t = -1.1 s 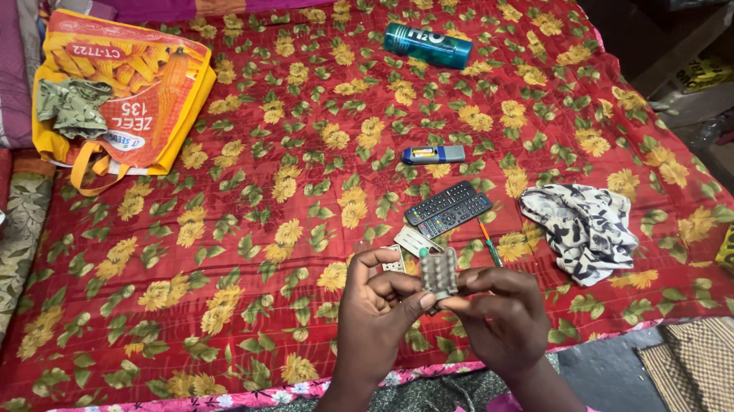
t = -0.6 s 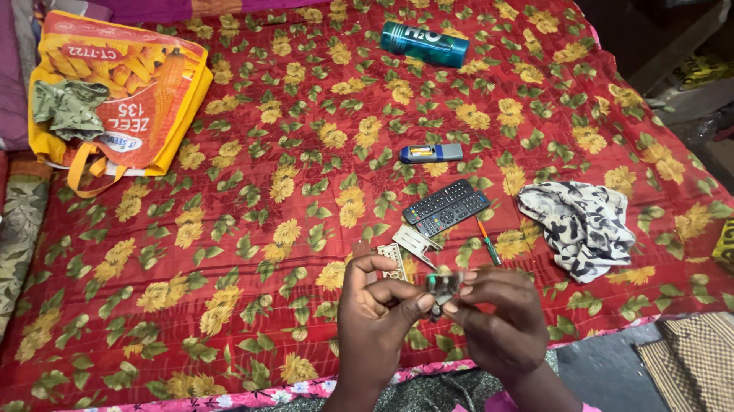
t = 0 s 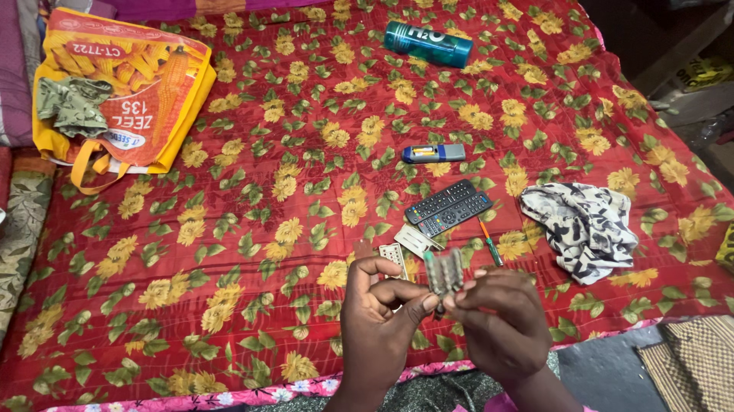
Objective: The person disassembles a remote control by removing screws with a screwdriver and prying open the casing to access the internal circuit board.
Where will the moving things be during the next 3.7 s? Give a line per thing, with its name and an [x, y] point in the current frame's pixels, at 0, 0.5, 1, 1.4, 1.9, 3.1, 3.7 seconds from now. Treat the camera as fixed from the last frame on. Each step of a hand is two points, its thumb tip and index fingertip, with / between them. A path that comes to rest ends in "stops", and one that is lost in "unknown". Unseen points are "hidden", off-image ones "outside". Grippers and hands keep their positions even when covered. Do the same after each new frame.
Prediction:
stack of silver pill blister packs: [444, 276] [435, 271] [445, 279] [434, 273] [430, 275] [437, 285] [438, 312]
left hand: [429, 295]/[399, 270] [423, 291]/[388, 271] [421, 291]/[398, 279] [417, 281]/[390, 256] [432, 291]/[400, 253] [431, 300]/[404, 253] [428, 329]/[395, 265]
right hand: [444, 304]/[450, 303] [471, 289]/[477, 291] [443, 295]/[444, 286] [455, 289]/[445, 285] [448, 296]/[445, 290] [462, 300]/[456, 298] [467, 322]/[458, 320]

